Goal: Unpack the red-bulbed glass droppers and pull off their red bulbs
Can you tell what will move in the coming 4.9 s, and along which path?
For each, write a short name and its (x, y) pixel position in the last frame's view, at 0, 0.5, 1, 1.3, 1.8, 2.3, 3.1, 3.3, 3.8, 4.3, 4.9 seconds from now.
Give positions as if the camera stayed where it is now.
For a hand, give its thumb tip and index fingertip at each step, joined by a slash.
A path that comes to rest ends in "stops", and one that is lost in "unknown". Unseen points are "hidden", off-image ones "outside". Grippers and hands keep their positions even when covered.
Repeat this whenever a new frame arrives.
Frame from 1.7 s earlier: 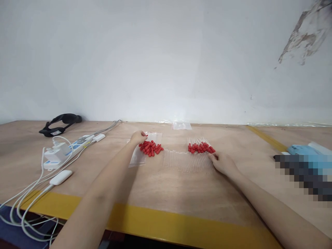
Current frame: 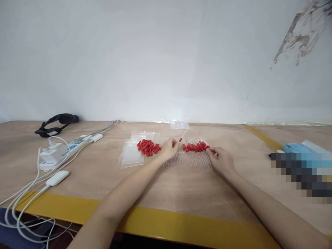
red rubber bulb: (180, 140) (175, 165) (179, 168) (179, 170) (165, 157) hidden hidden hidden hidden hidden hidden
glass dropper tube: (184, 133) (185, 165) (184, 169) (184, 171) (205, 152) (213, 159) hidden hidden hidden hidden hidden
red rubber bulb: hidden hidden hidden hidden hidden hidden hidden hidden (184, 142) (175, 166) (178, 168)
glass dropper tube: hidden hidden hidden hidden hidden hidden hidden hidden (188, 135) (185, 166) (182, 169)
left hand: (179, 143)/(177, 145) (171, 167)/(171, 166) (179, 170)/(180, 170) (178, 171)/(177, 172) (164, 156)/(165, 156) (151, 137)/(148, 137) (189, 145)/(185, 146) (190, 145)/(187, 149) (181, 144)/(180, 148) (172, 168)/(171, 166) (178, 169)/(178, 169)
right hand: (208, 150)/(208, 151) (185, 166)/(182, 162) (184, 171)/(182, 171) (186, 171)/(183, 170) (206, 153)/(204, 153) (214, 158)/(213, 159) (211, 154)/(208, 157) (211, 154)/(209, 156) (211, 149)/(210, 147) (185, 167)/(180, 161) (186, 170)/(180, 169)

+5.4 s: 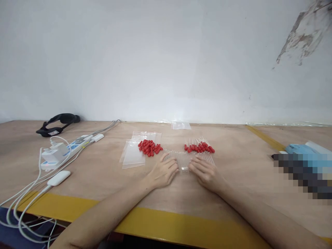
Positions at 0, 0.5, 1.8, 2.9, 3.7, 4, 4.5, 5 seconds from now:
red rubber bulb: (165, 150) (155, 137) hidden hidden hidden hidden hidden hidden
glass dropper tube: (187, 168) (218, 157) hidden hidden hidden hidden hidden hidden
red rubber bulb: hidden hidden hidden (174, 163) (180, 173) (178, 174) (135, 136) (137, 134)
glass dropper tube: hidden hidden (182, 138) (185, 163) (184, 173) (185, 175) (218, 155) (216, 160)
left hand: (175, 170)/(176, 171) (157, 137)/(156, 138) (183, 141)/(178, 145) (170, 167)/(171, 167) (180, 175)/(178, 174) (178, 176)/(177, 177) (140, 135)/(140, 137) (142, 132)/(141, 136)
right hand: (198, 169)/(190, 167) (216, 157)/(217, 159) (215, 154)/(214, 158) (190, 166)/(187, 159) (186, 173)/(184, 173) (192, 175)/(185, 174) (216, 156)/(216, 158) (217, 159)/(217, 158)

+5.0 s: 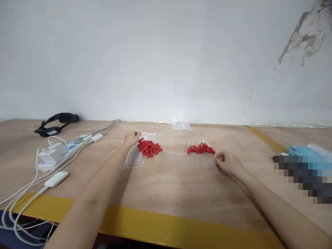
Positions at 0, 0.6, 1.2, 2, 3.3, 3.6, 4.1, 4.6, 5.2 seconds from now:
red rubber bulb: hidden (190, 147) (181, 142) (163, 157) (171, 170) (176, 172) (153, 149) (138, 134) hidden
glass dropper tube: hidden hidden (186, 137) (175, 151) (182, 170) (181, 172) (190, 169) (219, 157) (216, 162)
left hand: (141, 132)/(140, 136) (191, 151)/(185, 151) (180, 145)/(179, 147) (162, 160)/(162, 160) (174, 173)/(176, 167) (177, 174)/(178, 173) (169, 171)/(169, 173) (145, 134)/(143, 135) (179, 142)/(177, 140)
right hand: (217, 160)/(216, 159) (216, 158)/(214, 159) (218, 157)/(216, 159) (217, 159)/(218, 158) (184, 172)/(182, 170) (183, 174)/(181, 175) (198, 170)/(193, 170) (221, 159)/(222, 162) (215, 159)/(216, 160)

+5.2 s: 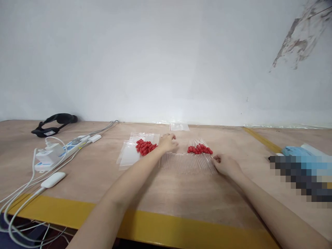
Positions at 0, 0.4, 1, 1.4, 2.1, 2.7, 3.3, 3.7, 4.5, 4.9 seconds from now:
red rubber bulb: hidden (190, 148) (173, 151) (171, 170) (176, 175) (174, 179) (142, 134) (148, 134) hidden hidden
glass dropper tube: hidden hidden (181, 143) (182, 169) (180, 176) (180, 178) (207, 159) hidden hidden hidden
left hand: (178, 143)/(176, 140) (194, 149)/(188, 150) (171, 153)/(170, 155) (168, 173)/(169, 171) (175, 177)/(176, 177) (174, 180)/(172, 182) (146, 136)/(144, 134) (152, 133)/(148, 134) (192, 149)/(184, 148) (193, 149)/(186, 149)
right hand: (213, 160)/(213, 161) (213, 157)/(212, 159) (213, 152)/(213, 154) (185, 170)/(182, 164) (181, 177)/(179, 177) (190, 180)/(181, 177) (207, 158)/(202, 156) (202, 160)/(199, 160) (215, 158)/(218, 162) (213, 157)/(216, 165)

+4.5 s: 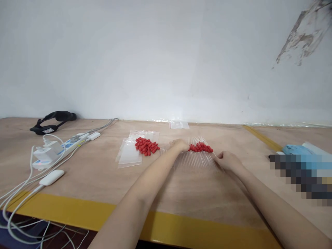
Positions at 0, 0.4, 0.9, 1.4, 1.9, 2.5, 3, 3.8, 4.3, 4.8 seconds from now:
red rubber bulb: hidden (191, 146) (172, 143) (171, 167) (175, 173) (151, 147) (138, 133) hidden hidden hidden
glass dropper tube: hidden hidden (176, 136) (181, 167) (179, 173) (194, 159) (197, 161) hidden hidden hidden
red rubber bulb: hidden hidden (182, 144) (182, 144) (182, 144) (182, 144) (182, 144) (182, 144) (181, 141) (170, 169)
glass dropper tube: hidden hidden (187, 139) (187, 139) (187, 139) (187, 139) (187, 139) (187, 139) (188, 138) (179, 169)
left hand: (191, 148)/(184, 146) (192, 148)/(185, 147) (170, 146)/(170, 148) (168, 170)/(167, 171) (173, 174)/(173, 173) (163, 167)/(163, 169) (139, 136)/(138, 133) (171, 140)/(170, 140) (182, 142)/(180, 141) (171, 170)/(169, 168)
right hand: (214, 156)/(217, 161) (213, 156)/(215, 163) (194, 154)/(196, 158) (184, 167)/(181, 159) (179, 174)/(178, 174) (199, 161)/(193, 157) (201, 158)/(199, 157) (203, 152)/(205, 160) (204, 152)/(203, 152) (179, 173)/(175, 166)

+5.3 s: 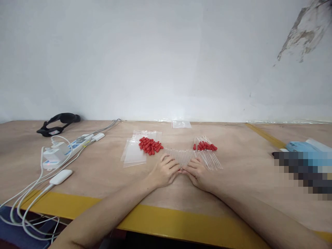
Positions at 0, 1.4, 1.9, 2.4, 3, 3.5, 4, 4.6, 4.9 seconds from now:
red rubber bulb: (181, 169) (141, 133) (143, 132) hidden hidden hidden hidden hidden hidden
glass dropper tube: (185, 170) (203, 156) (202, 158) hidden hidden hidden hidden hidden hidden
red rubber bulb: (195, 147) (195, 147) (195, 147) (195, 147) (183, 138) (173, 166) (179, 169) (163, 156) (156, 150)
glass dropper tube: hidden (195, 140) (195, 140) (195, 140) (186, 133) (183, 166) (184, 170) (184, 170) (209, 151)
left hand: (180, 171)/(181, 170) (144, 136)/(144, 133) (147, 136)/(145, 135) (176, 138)/(174, 138) (186, 139)/(182, 144) (171, 168)/(171, 168) (178, 172)/(180, 170) (173, 171)/(172, 173) (155, 149)/(158, 150)
right hand: (184, 171)/(184, 173) (207, 157)/(204, 153) (203, 158)/(202, 159) (207, 153)/(206, 157) (207, 151)/(206, 154) (186, 169)/(182, 162) (182, 171)/(181, 170) (193, 169)/(188, 170) (211, 152)/(208, 152)

